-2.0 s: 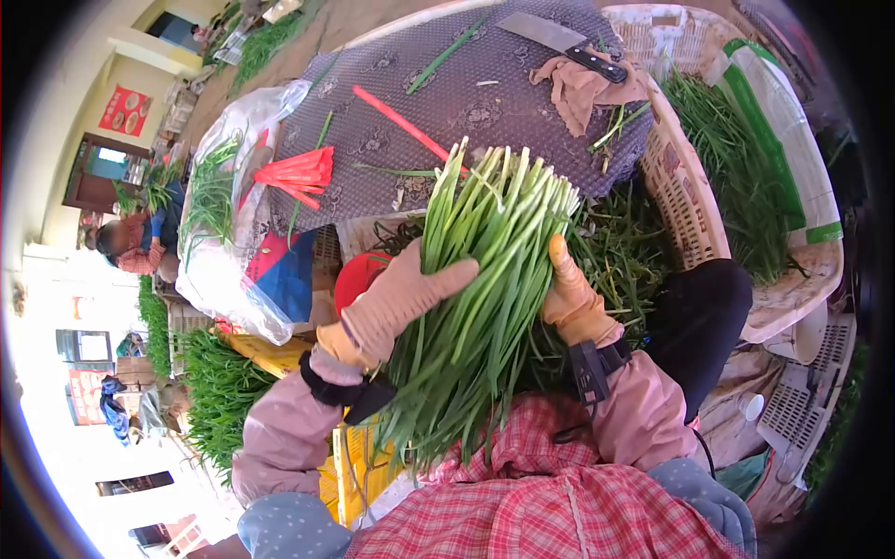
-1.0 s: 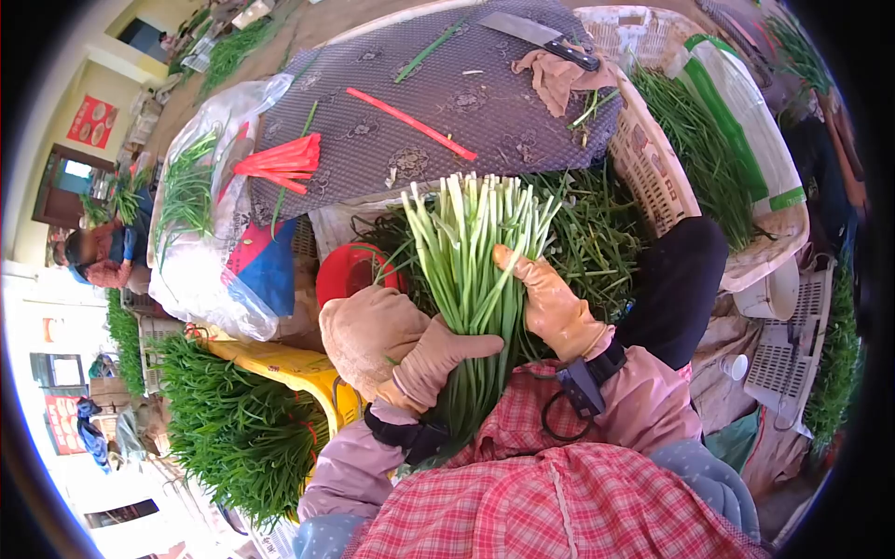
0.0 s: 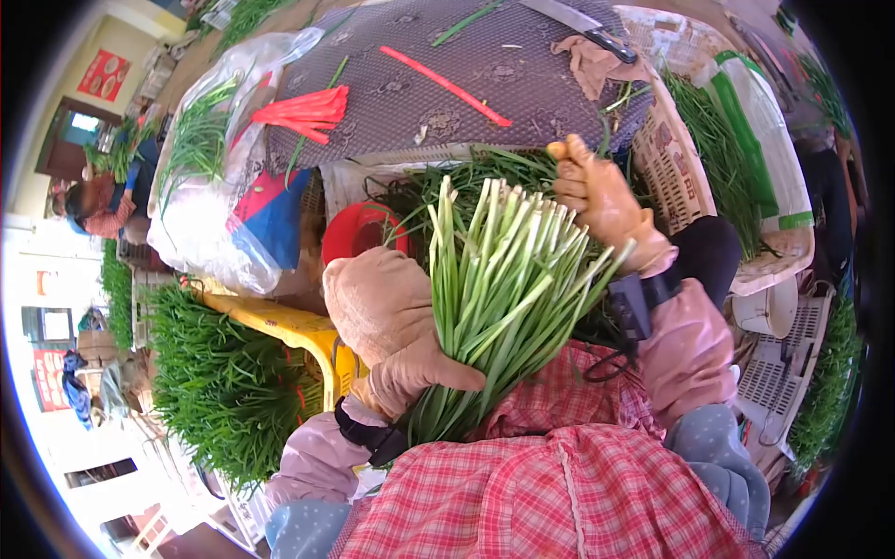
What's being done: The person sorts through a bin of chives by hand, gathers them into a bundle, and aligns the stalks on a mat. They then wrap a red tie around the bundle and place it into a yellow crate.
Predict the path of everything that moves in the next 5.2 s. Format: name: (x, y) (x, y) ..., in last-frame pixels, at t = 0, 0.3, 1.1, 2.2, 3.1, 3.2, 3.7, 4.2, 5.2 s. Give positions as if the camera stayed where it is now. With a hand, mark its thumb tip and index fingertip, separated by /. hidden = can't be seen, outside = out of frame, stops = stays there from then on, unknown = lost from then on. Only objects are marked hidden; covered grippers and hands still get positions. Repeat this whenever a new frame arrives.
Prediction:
bundle of green chives: (489, 305) (474, 297) (487, 304) (507, 291) (512, 303) (510, 308) (510, 298) (515, 300) (492, 289)
left hand: (487, 388)/(508, 319) (485, 373)/(495, 313) (507, 357)/(482, 301) (516, 356)/(492, 309) (522, 359)/(499, 307) (520, 359)/(496, 310) (521, 359)/(501, 309) (524, 358)/(508, 311) (497, 353)/(508, 319)
right hand: (576, 138)/(550, 154) (597, 175)/(596, 149) (514, 233)/(515, 218) (559, 186)/(559, 164) (515, 255)/(508, 228) (513, 255)/(506, 234) (571, 163)/(578, 155) (557, 253)/(550, 235) (567, 217)/(564, 190)

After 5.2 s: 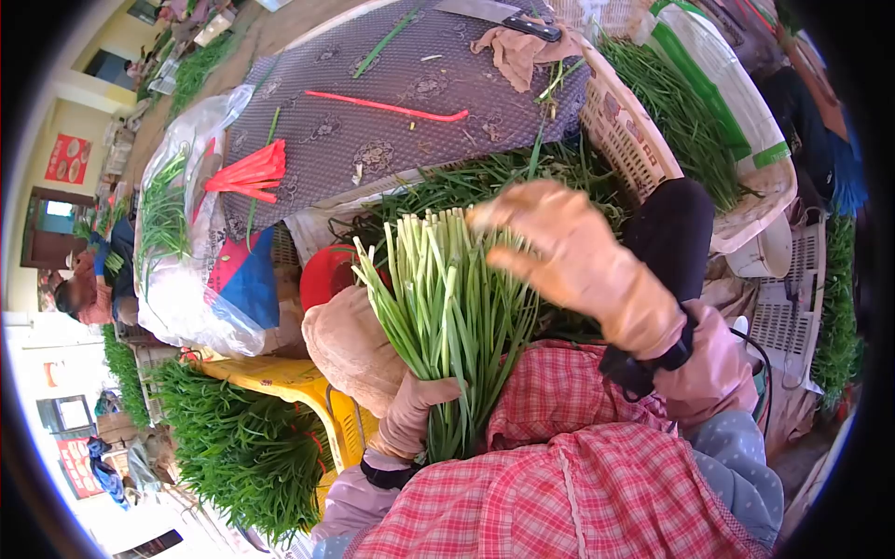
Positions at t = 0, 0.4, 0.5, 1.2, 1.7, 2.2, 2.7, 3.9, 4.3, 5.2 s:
bundle of green chives: (450, 319) (453, 323) (450, 322) (445, 323) (439, 326) (444, 325) (448, 330) (439, 328) (429, 328) (458, 325)
left hand: (464, 384)/(476, 343) (466, 393)/(478, 346) (464, 392)/(476, 342) (459, 389)/(474, 345) (462, 390)/(469, 345) (460, 392)/(465, 347) (469, 393)/(476, 347) (452, 393)/(465, 351) (446, 400)/(466, 353) (443, 369)/(406, 299)
right hand: (509, 230)/(498, 204) (510, 174)/(509, 155) (531, 155)/(539, 122) (522, 210)/(512, 194) (483, 296)/(506, 279) (501, 293)/(509, 247) (513, 295)/(499, 285) (537, 308)/(562, 321) (505, 368)/(526, 346) (487, 250)/(429, 222)

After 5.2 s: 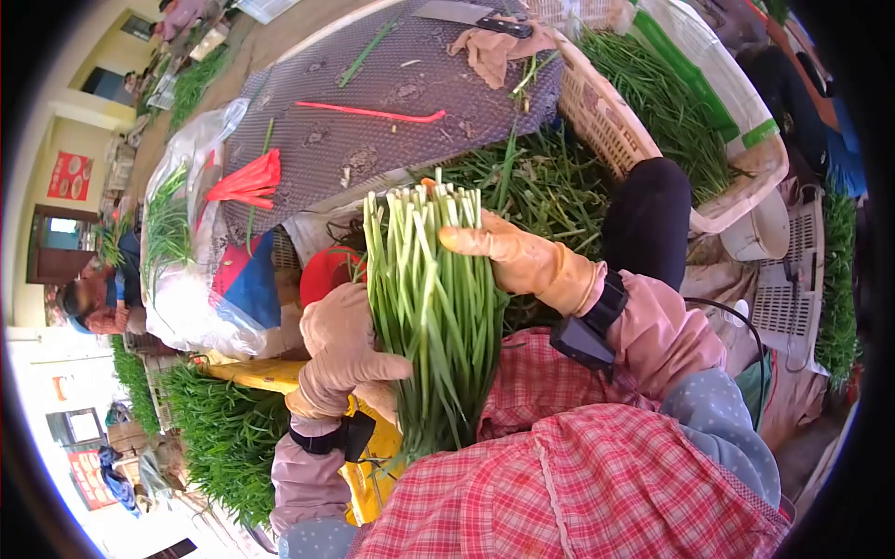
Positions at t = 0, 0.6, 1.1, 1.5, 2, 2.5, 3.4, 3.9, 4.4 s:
bundle of green chives: (434, 307) (491, 300) (463, 307) (459, 306) (346, 271) (301, 93) (337, 107) stops
left hand: (424, 352)/(389, 288) (498, 356)/(455, 265) (462, 341)/(442, 286) (454, 370)/(495, 311) (289, 251)/(333, 191) (332, 94)/(313, 51) (366, 129)/(337, 64) (361, 118)/(341, 69) (358, 115)/(347, 69)
right hand: (449, 233)/(401, 213) (490, 277)/(486, 195) (430, 295)/(414, 205) (423, 277)/(411, 190) (391, 121)/(402, 96) (407, 132)/(421, 141) (407, 51)/(413, 43) (419, 97)/(411, 96) (396, 103)/(397, 99)

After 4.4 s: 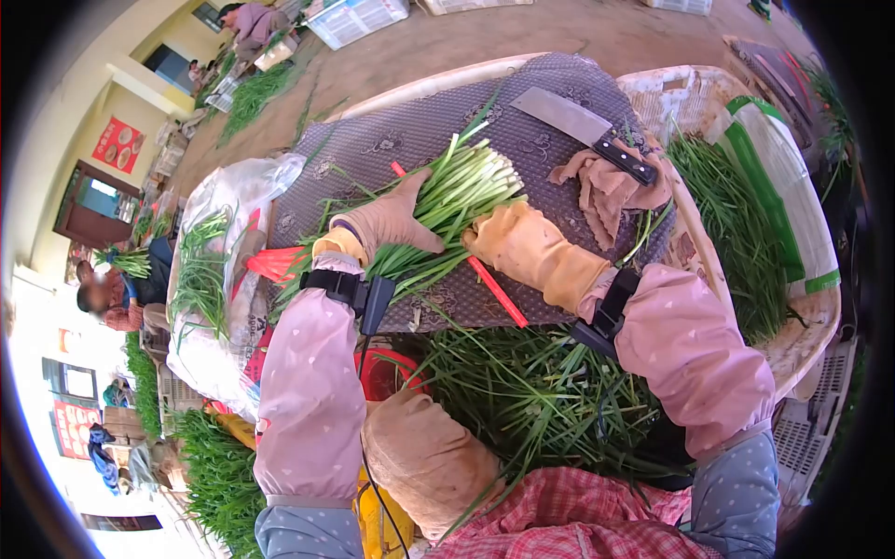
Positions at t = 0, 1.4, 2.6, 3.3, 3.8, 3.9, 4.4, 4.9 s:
bundle of green chives: (406, 226) (397, 239) (384, 239) (393, 231) (391, 240) (388, 244) (385, 258) (402, 253)
left hand: (440, 252)/(429, 172) (464, 271)/(415, 178) (305, 181)/(304, 177) (486, 250)/(444, 175) (471, 252)/(418, 170) (472, 256)/(420, 176) (473, 259)/(422, 186) (477, 263)/(446, 193)
right hand: (486, 244)/(488, 235) (472, 247)/(480, 251) (447, 215)/(444, 177) (468, 143)/(461, 137) (467, 161)/(467, 159) (454, 158)/(449, 153) (467, 162)/(456, 170) (473, 181)/(474, 176)

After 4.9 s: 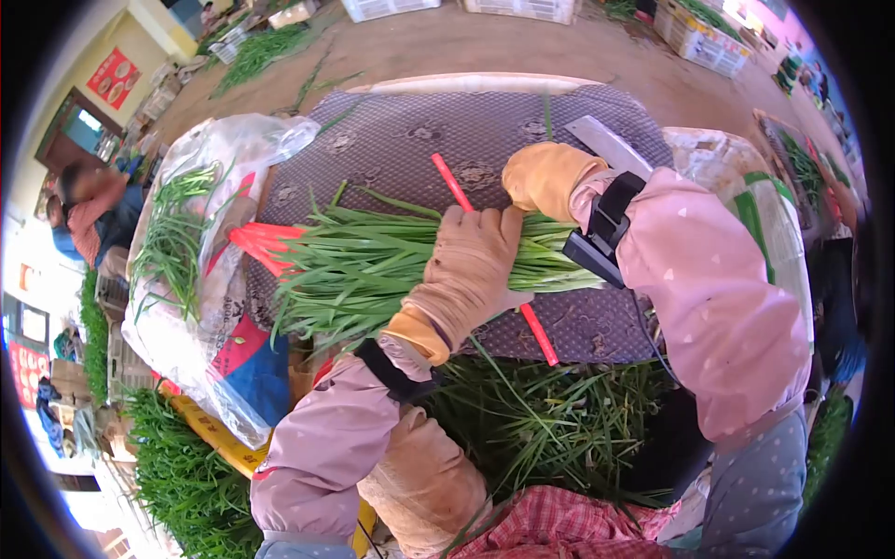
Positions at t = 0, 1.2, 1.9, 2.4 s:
left hand: (521, 290)/(505, 209) (490, 297)/(507, 188) unknown
right hand: (525, 200)/(524, 194) (518, 366)/(527, 362) (548, 234)/(554, 223) (596, 353)/(586, 327)

